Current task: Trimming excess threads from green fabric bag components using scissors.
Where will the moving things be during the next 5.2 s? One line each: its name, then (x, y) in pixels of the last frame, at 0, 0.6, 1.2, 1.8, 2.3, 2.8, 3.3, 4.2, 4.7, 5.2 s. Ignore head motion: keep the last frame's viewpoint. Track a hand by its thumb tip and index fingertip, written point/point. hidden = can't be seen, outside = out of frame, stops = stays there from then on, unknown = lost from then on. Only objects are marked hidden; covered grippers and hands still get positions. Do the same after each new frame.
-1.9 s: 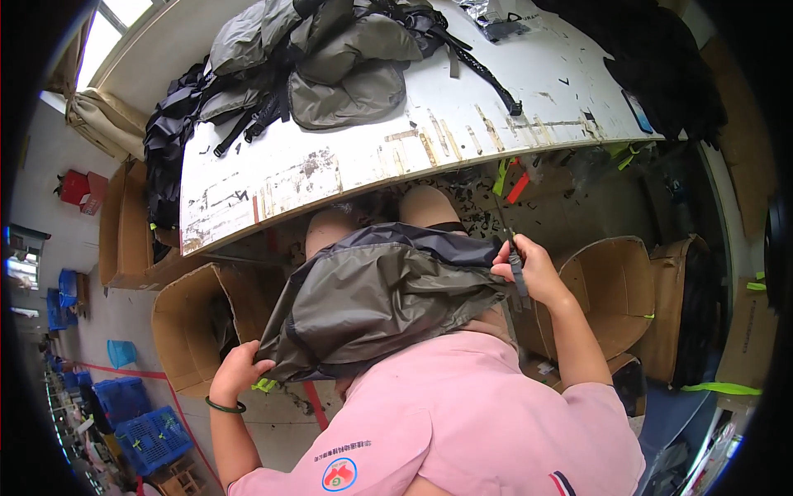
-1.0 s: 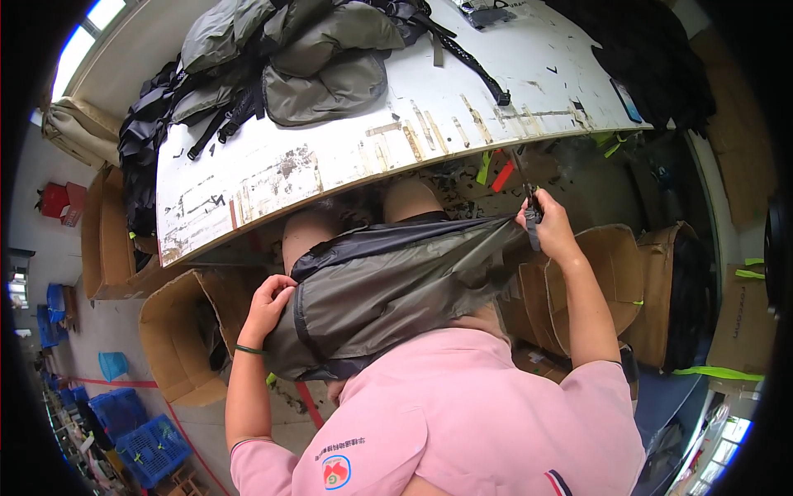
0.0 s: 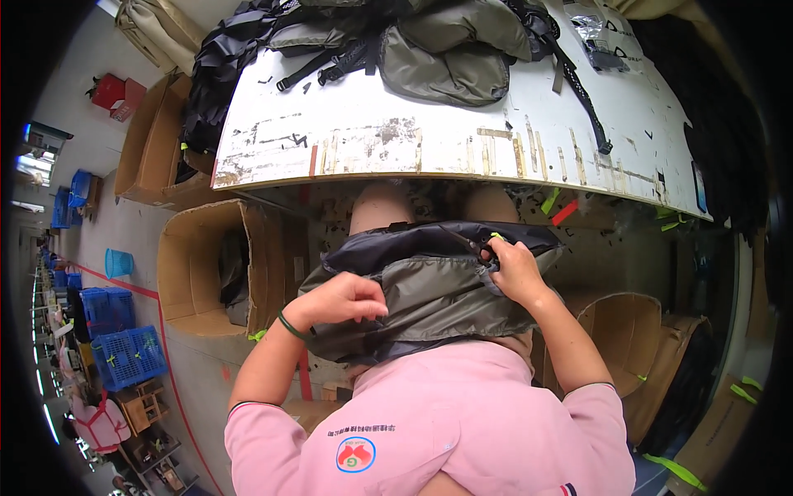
scissors with wrapped handles: (486, 252) (494, 262) (482, 261) (438, 262) (440, 264) (462, 265) (511, 270) (448, 244) (447, 250) (524, 283)
green fabric bag with dark lining: (428, 291) (426, 293) (419, 295) (416, 302) (417, 303) (417, 301) (415, 285) (413, 291) (413, 294) (405, 276)
left hand: (383, 304)/(378, 307) (385, 302)/(385, 293) (380, 291)/(375, 279) (388, 281)/(391, 270) (390, 279)/(392, 271) (387, 274)/(389, 267) (371, 217)/(374, 231) (386, 232)/(398, 242) (388, 236)/(401, 245) (340, 174)/(345, 172)
right hand: (493, 272)/(492, 258) (500, 278)/(497, 264) (486, 278)/(494, 257) (455, 291)/(461, 252) (458, 290)/(470, 261) (463, 281)/(483, 258) (507, 287)/(520, 272) (463, 281)/(484, 244) (461, 283)/(476, 250) (520, 307)/(532, 291)

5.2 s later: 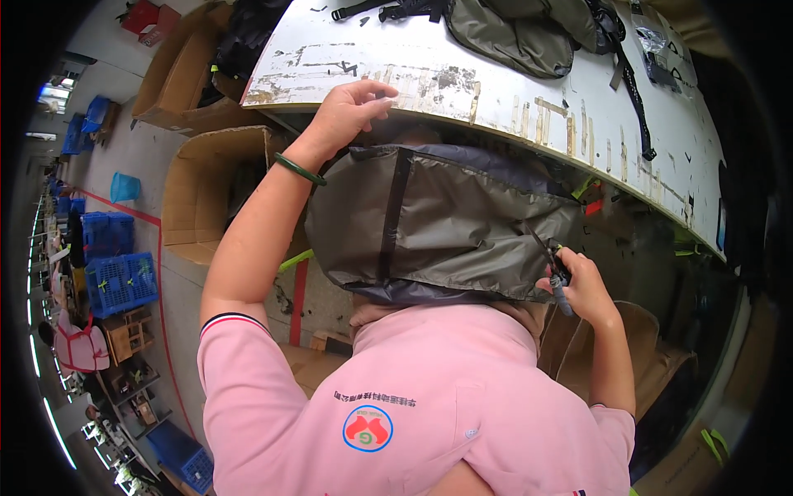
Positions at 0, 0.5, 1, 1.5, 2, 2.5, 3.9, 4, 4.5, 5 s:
scissors with wrapped handles: (554, 263) (548, 305) (548, 299) (598, 206) (593, 66) (560, 39) (646, 99) (633, 75) (608, 17) hidden
green fabric bag with dark lining: (440, 226) (468, 222) (452, 216) (254, 192) (236, 209) stops
green fabric bag with mesh straps: outside outside outside outside outside outside (328, 13) (322, 23) outside outside
green and gray fabric bag with mesh straps: (518, 27) (518, 27) (518, 27) (518, 27) (518, 27) outside (596, 38) stops
left hand: (394, 105)/(399, 106) (493, 284)/(496, 273) (507, 280)/(505, 274) (135, 182)/(135, 191) (233, 87)/(226, 65) (386, 9)/outside (393, 127)/(414, 61) (396, 124)/(413, 66) outside outside
right hand: (545, 286)/(560, 272) (539, 313)/(552, 303) (536, 302)/(548, 296) (575, 215)/(590, 213) (573, 56)/(598, 72) (551, 48)/(579, 26) (612, 85)/(637, 88) (609, 66)/(629, 72) (586, 1)/(611, 13) outside

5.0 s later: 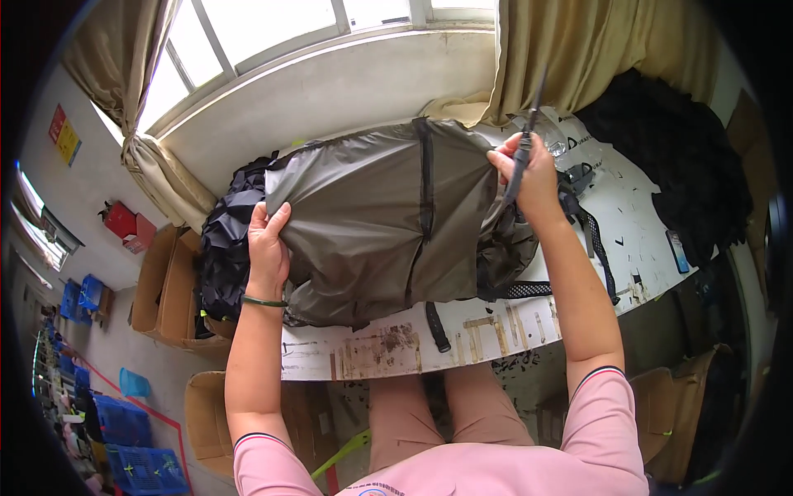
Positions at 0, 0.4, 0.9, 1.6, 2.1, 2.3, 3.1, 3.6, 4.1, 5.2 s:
scissors with wrapped handles: (525, 143) (686, 354) (557, 400) (543, 415) (545, 421) (542, 421) (544, 421) (551, 424) (549, 418) (516, 401)
green fabric bag with dark lining: (378, 223) (478, 474) (453, 469) (464, 472) (460, 472) (460, 473) (459, 473) (461, 474) (449, 470) (423, 481)
left hand: (288, 207)/(280, 206) (343, 448)/(333, 460) (458, 443)/(447, 435) (510, 433)/(508, 426) (509, 434)/(509, 428) (509, 434)/(508, 429) (507, 419)/(511, 424) (509, 418)/(515, 422) (504, 404)/(513, 416) (397, 457)/(402, 441)
right hand: (490, 153)/(506, 151) (635, 357)/(659, 350) (544, 415)/(555, 404) (540, 425)/(552, 408) (552, 441)/(570, 416) (550, 442)/(568, 417) (545, 446)/(562, 419) (554, 446)/(573, 420) (548, 437)/(565, 417) (517, 419)/(528, 397)

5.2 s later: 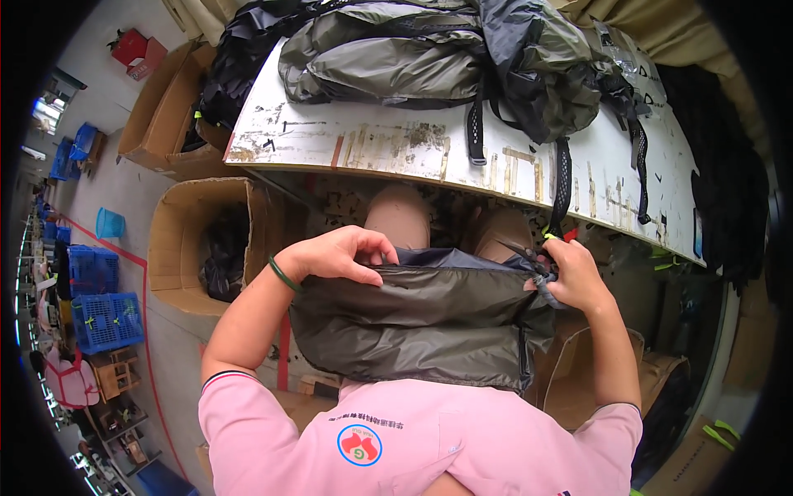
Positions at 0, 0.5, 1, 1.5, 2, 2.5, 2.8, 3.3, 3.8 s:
scissors with wrapped handles: (535, 263) (445, 258) (448, 257) (439, 259) (434, 257) (423, 261) (446, 260) (453, 240) (394, 242)
green fabric bag with dark lining: (415, 320) (412, 323) (410, 321) (407, 323) (407, 321) (406, 321) (404, 316) (393, 309) (388, 313)
left hand: (380, 286)/(392, 267) (381, 283)/(395, 251) (380, 282)/(395, 250) (379, 282)/(394, 250) (381, 280)/(395, 248) (381, 279)/(395, 248) (369, 281)/(378, 231) (328, 264)/(332, 238) (343, 273)/(352, 247)
right hand: (529, 287)/(550, 263) (462, 292)/(474, 252) (463, 288)/(479, 254) (454, 291)/(471, 255) (451, 294)/(468, 256) (438, 293)/(459, 257) (443, 282)/(462, 260) (450, 265)/(474, 245) (407, 281)/(419, 236)

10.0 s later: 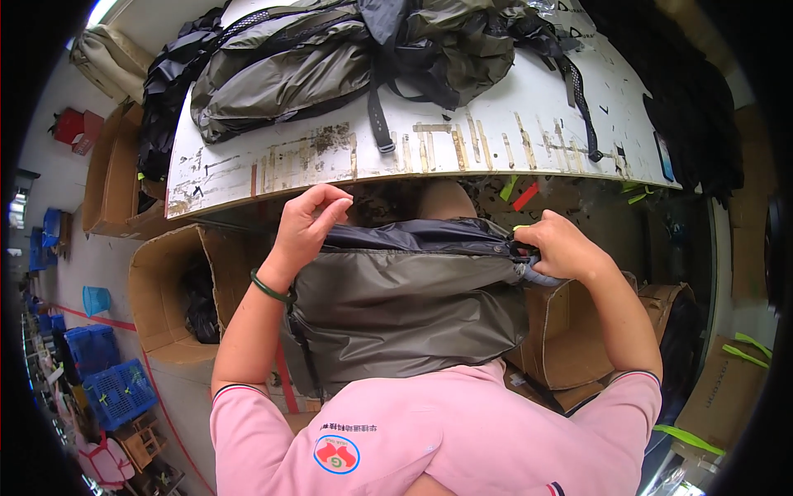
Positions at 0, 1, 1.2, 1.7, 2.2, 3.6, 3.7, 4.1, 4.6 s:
scissors with wrapped handles: (520, 252) (531, 237) (477, 234) (347, 243) (333, 245) (303, 255) (306, 256) stops
green fabric bag with dark lining: (406, 304) (389, 298) (373, 304) (364, 309) (360, 310) (337, 318) stops
left hand: (349, 210)/(346, 203) (309, 270)/(302, 260) (303, 271)/(300, 261) (291, 272)/(284, 249) (293, 273)/(284, 247) (262, 286)/(246, 257) stops
right hand: (538, 264)/(533, 251) (531, 249)/(539, 232) (473, 259)/(487, 230) (382, 254)/(370, 227) (368, 251)/(354, 230) (328, 272)/(329, 240) (332, 271)/(333, 241) (337, 277)/(340, 244) (337, 280)/(338, 249)

